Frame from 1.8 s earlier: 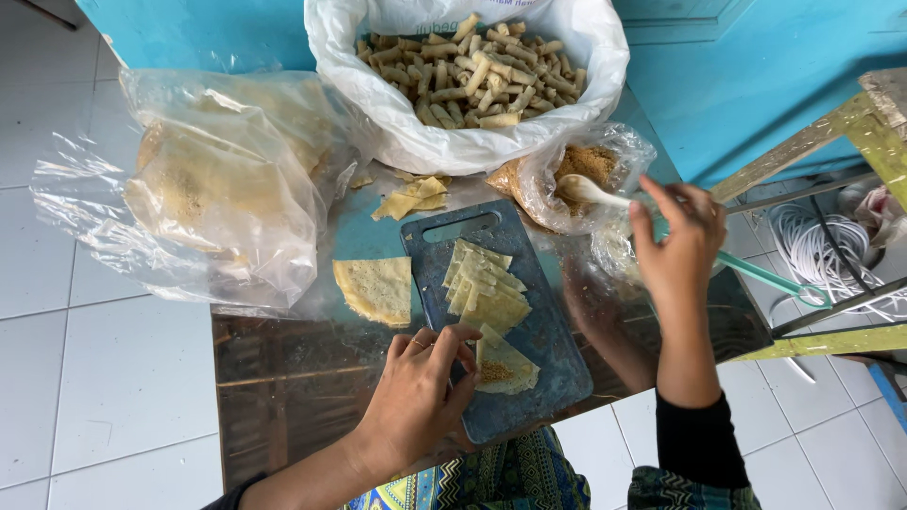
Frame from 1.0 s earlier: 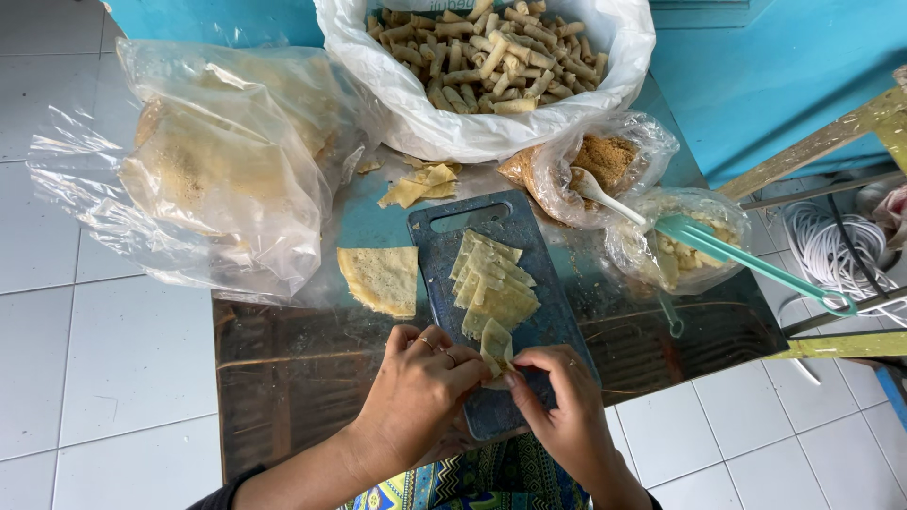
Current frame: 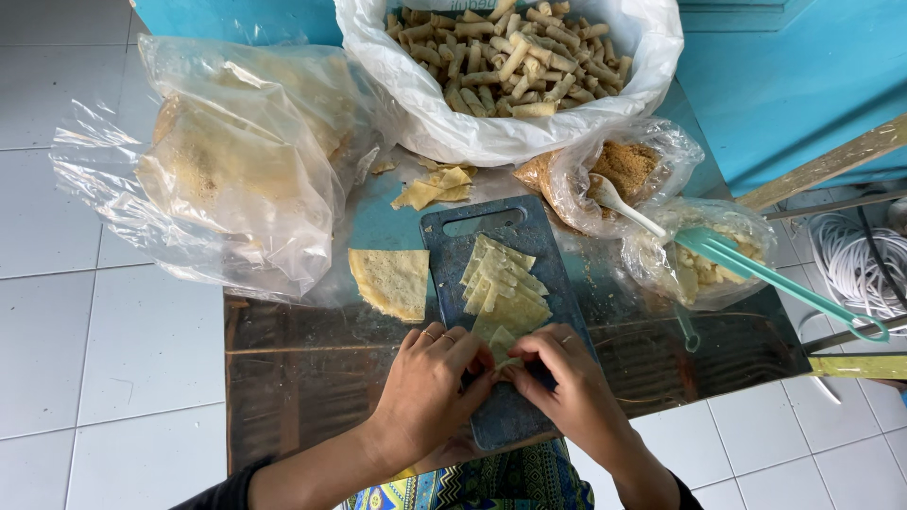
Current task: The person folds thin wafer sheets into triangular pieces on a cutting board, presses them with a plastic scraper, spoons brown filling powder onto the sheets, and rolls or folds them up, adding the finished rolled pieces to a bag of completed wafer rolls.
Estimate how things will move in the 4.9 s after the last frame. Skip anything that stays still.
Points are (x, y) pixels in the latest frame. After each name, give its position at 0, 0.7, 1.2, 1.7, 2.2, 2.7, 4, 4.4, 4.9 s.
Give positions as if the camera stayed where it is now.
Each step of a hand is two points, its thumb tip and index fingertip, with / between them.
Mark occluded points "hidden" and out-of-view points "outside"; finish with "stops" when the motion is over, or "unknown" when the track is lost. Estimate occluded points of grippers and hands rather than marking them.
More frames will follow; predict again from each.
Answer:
thin triangular wafer sheet: (503, 354) (502, 357) (506, 350) (501, 343) (495, 331) (490, 339) hidden hidden hidden
thin triangular wafer sheet: hidden hidden hidden hidden hidden hidden (499, 310) (497, 312) (575, 293)
left hand: (490, 380)/(481, 368) (489, 361)/(477, 346) (491, 356)/(478, 347) (490, 348)/(485, 340) (480, 328)/(485, 299) (473, 337)/(483, 305) (463, 307)/(462, 289) (464, 305)/(462, 297) (466, 308)/(463, 300)
right hand: (514, 375)/(519, 357) (519, 368)/(521, 357) (516, 364)/(523, 349) (522, 356)/(518, 335) (536, 355)/(512, 319) (541, 366)/(512, 335) (497, 361)/(489, 343) (498, 354)/(496, 336) (584, 298)/(580, 288)

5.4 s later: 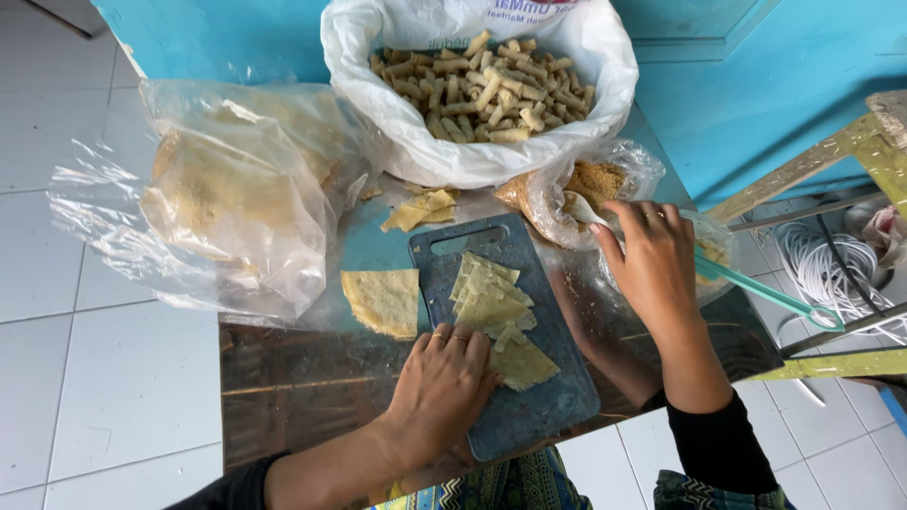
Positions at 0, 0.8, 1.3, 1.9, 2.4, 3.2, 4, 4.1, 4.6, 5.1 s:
white plastic spoon: (591, 215) (605, 207) (592, 220) (609, 208) (609, 209) (603, 217) (550, 371) (547, 368) (540, 368) (554, 359)
left hand: (500, 376)/(480, 351) (497, 369)/(493, 343) (497, 369)/(495, 343) (503, 376)/(498, 340) (504, 376)/(499, 340) (498, 375)/(498, 339) (518, 403)/(504, 342) (520, 402)/(504, 341) (527, 402)/(507, 337) (517, 403)/(505, 340)
right hand: (601, 231)/(611, 212) (628, 212)/(628, 204) (602, 220)/(602, 216) (630, 211)/(626, 205) (629, 213)/(624, 207) (623, 216)/(618, 210) (584, 380)/(579, 366) (579, 380)/(575, 364) (576, 386)/(576, 377) (590, 376)/(590, 365)

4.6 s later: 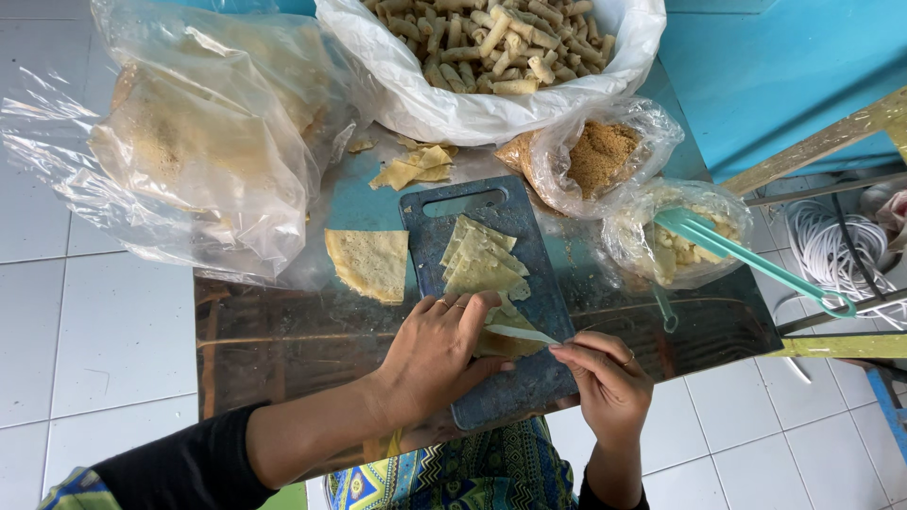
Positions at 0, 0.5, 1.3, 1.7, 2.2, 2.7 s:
white plastic spoon: (526, 334) (541, 326) (603, 187) stops
thin triangular wafer sheet: (510, 336) (509, 338) (501, 332) (501, 331) (498, 325) (496, 319)
left hand: (508, 368)/(492, 301) (498, 368)/(489, 304) (466, 358)/(484, 301) (470, 361)/(481, 339) (474, 342)/(474, 336) (468, 339)/(482, 323)
right hand: (560, 354)/(562, 345) (576, 345)/(576, 334) (561, 296)/(572, 281) (526, 346)/(536, 337) (508, 363)/(511, 339) (515, 332)/(514, 320)

